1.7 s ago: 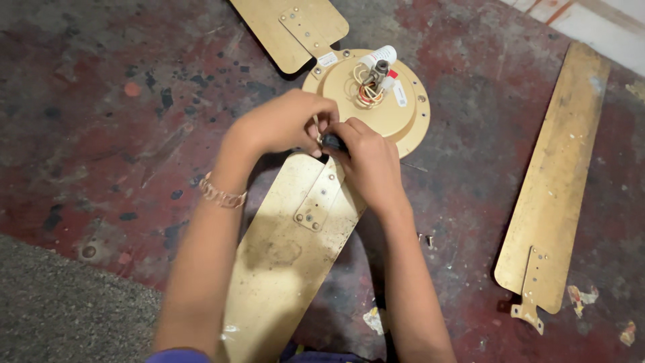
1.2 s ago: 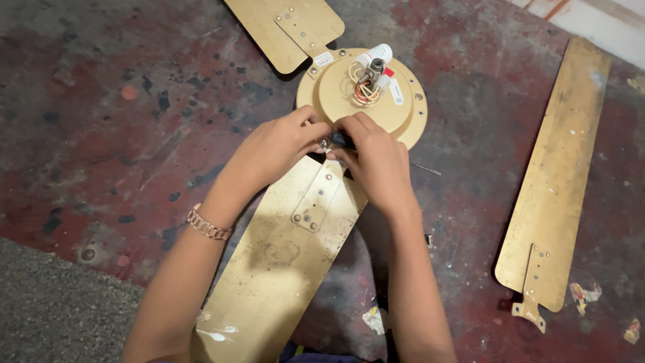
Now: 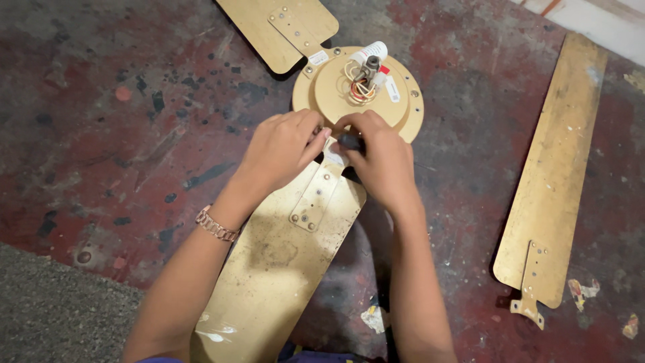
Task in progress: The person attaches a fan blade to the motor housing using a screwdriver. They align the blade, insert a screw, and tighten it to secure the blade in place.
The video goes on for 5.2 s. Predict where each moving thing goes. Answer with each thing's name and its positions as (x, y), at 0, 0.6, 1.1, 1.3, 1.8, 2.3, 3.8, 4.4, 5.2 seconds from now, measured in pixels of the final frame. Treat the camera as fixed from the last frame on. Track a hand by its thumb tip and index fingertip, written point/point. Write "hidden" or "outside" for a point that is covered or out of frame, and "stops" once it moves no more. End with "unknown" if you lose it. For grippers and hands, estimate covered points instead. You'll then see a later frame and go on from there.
black-handled screwdriver: (352, 142) (341, 140) (441, 217) (441, 230) (437, 223) (419, 238) outside outside (608, 173)
gold fan blade with white paint spots: (272, 259) (272, 259) (272, 259) (272, 259) (276, 261) (282, 257) (580, 205) (588, 213) (557, 187)
small metal screw: hidden (329, 134) (422, 219) (420, 234) (416, 229) hidden hidden hidden hidden
left hand: (328, 132)/(314, 130) (328, 139)/(324, 135) (343, 161)/(319, 151) (330, 170)/(308, 153) (300, 189)/(307, 169) (294, 177)/(294, 169) (511, 164)/(504, 139) (584, 159)/(560, 142) (548, 164)/(529, 141)
right hand: (334, 147)/(343, 126) (341, 143)/(340, 129) (432, 223)/(427, 206) (427, 237)/(427, 224) (420, 228)/(426, 213) (396, 238)/(392, 225) outside (631, 209)/(638, 194) (599, 168)/(603, 163)

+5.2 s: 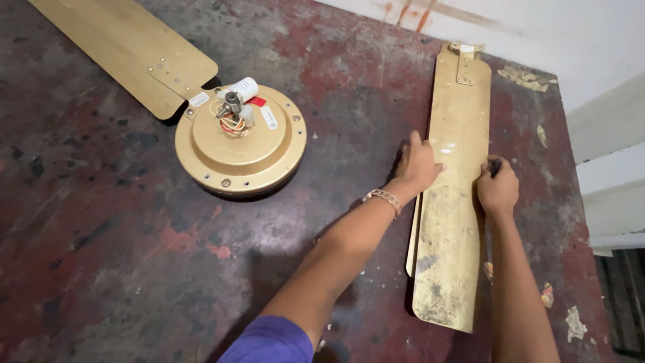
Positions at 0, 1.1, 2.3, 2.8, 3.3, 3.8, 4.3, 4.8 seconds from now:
black-handled screwdriver: (495, 167) (386, 150) (338, 132) (331, 132) (331, 131) (344, 127) (363, 124) (349, 123)
gold fan blade with white paint spots: (455, 187) (439, 182) stops
round gold fan motor housing: (241, 137) (241, 137) (263, 134) (258, 127) (254, 127) (268, 139) (284, 154) (282, 135)
gold fan blade with bracket: (126, 48) (126, 48) (17, 83) outside (2, 242) (102, 316) (189, 338) (201, 319)
left hand: (445, 168)/(427, 151) (342, 110)/(355, 93) (123, 123)/(122, 116) (188, 219)/(204, 217) (140, 149)/(124, 152) (173, 197)/(156, 200) (218, 240)/(207, 244) (233, 223)/(226, 228)
right hand: (486, 164)/(489, 159) (373, 147)/(373, 138) (321, 123)/(321, 124) (316, 122)/(314, 134) (318, 118)/(315, 135) (329, 118)/(323, 134) (346, 117)/(342, 118) (337, 114)/(340, 97)

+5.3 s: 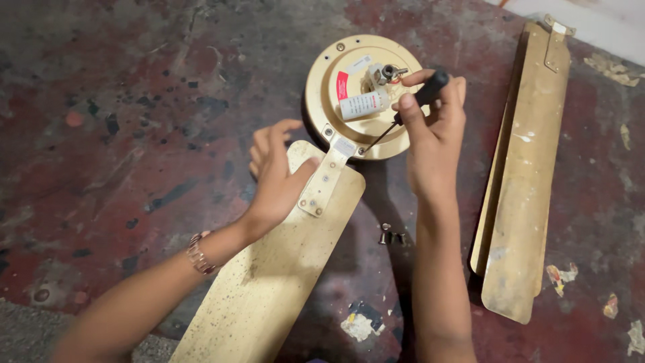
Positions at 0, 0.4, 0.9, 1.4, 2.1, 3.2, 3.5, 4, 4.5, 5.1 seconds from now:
black-handled screwdriver: (418, 99) (417, 86) (412, 97) (413, 101) (406, 106) (408, 112) (409, 114) (405, 115) stops
left hand: (316, 162)/(298, 126) (437, 104)/(429, 57) (418, 121)/(411, 81) (414, 125)/(411, 84) (410, 125)/(402, 90) (400, 118)/(394, 92) (406, 126)/(406, 102) (395, 133)/(402, 118) (393, 132)/(396, 101) (400, 122)/(407, 107)
right hand: (399, 93)/(406, 82) (394, 101)/(399, 80) (398, 118)/(396, 103) (396, 116)/(396, 102) (391, 120)/(394, 98) (376, 135)/(377, 119) (388, 120)/(390, 114) (395, 134)/(385, 115) (384, 136)/(401, 104) (406, 131)/(409, 100)

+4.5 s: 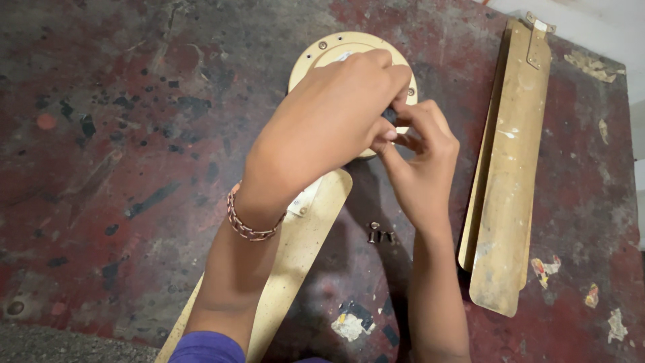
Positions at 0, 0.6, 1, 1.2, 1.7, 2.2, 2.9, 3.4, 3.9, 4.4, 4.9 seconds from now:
black-handled screwdriver: (390, 115) (392, 118) (390, 120) (394, 130) (398, 126) (391, 126) (396, 116) (391, 119) (397, 121) (394, 115) (401, 120)
left hand: (383, 132)/(386, 100) (391, 123)/(398, 108) (388, 125)/(394, 101) (395, 143)/(401, 110) (394, 132)/(408, 126) (388, 148)/(398, 131) (391, 132)/(398, 106) (378, 126)/(391, 114) (390, 141)/(391, 101) (390, 125)/(398, 102) (395, 128)/(416, 105)
right hand: (373, 135)/(390, 103) (395, 130)/(398, 99) (365, 142)/(390, 113) (385, 137)/(397, 116) (383, 136)/(387, 110) (378, 132)/(396, 100) (394, 132)/(403, 96) (379, 139)/(393, 94) (383, 136)/(401, 94) (362, 144)/(411, 78) (390, 138)/(418, 70)

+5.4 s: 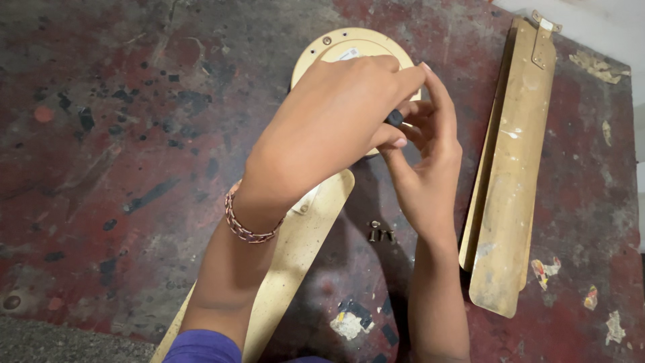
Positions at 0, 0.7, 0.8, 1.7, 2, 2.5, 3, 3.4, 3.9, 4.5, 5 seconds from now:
left hand: (396, 133)/(399, 94) (402, 127)/(393, 93) (408, 131)/(396, 90) (400, 136)/(406, 90) (397, 124)/(412, 101) (398, 128)/(418, 94) (392, 134)/(408, 98) (392, 132)/(409, 96) (394, 129)/(410, 97) (392, 126)/(394, 95) (397, 131)/(401, 83)
right hand: (380, 130)/(426, 66) (374, 141)/(419, 77) (370, 136)/(410, 71) (386, 134)/(422, 80) (389, 126)/(418, 74) (388, 133)/(426, 75) (381, 136)/(413, 79) (383, 135)/(417, 79) (383, 131)/(418, 78) (383, 135)/(403, 86) (396, 130)/(414, 83)

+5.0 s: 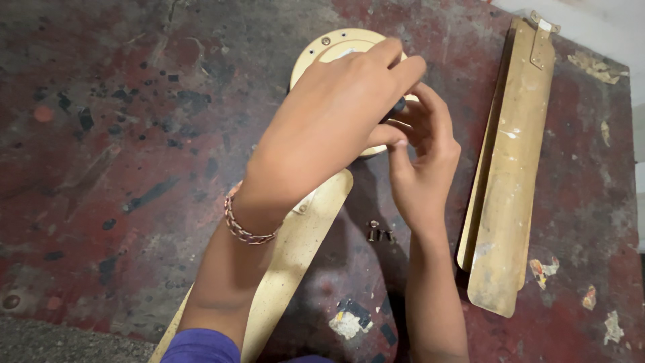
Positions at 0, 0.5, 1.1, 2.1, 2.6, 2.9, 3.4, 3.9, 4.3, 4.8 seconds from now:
left hand: (396, 130)/(399, 82) (396, 118)/(395, 88) (392, 123)/(398, 93) (400, 119)/(399, 89) (405, 122)/(404, 87) (403, 122)/(404, 91) (400, 117)/(401, 94) (400, 114)/(400, 96) (398, 113)/(404, 100) (398, 113)/(405, 99)
right hand: (395, 130)/(413, 83) (374, 136)/(398, 89) (380, 135)/(403, 81) (367, 138)/(398, 87) (378, 132)/(394, 106) (383, 130)/(396, 109) (383, 131)/(397, 111) (377, 129)/(393, 112) (379, 126)/(396, 108) (380, 123)/(397, 109)

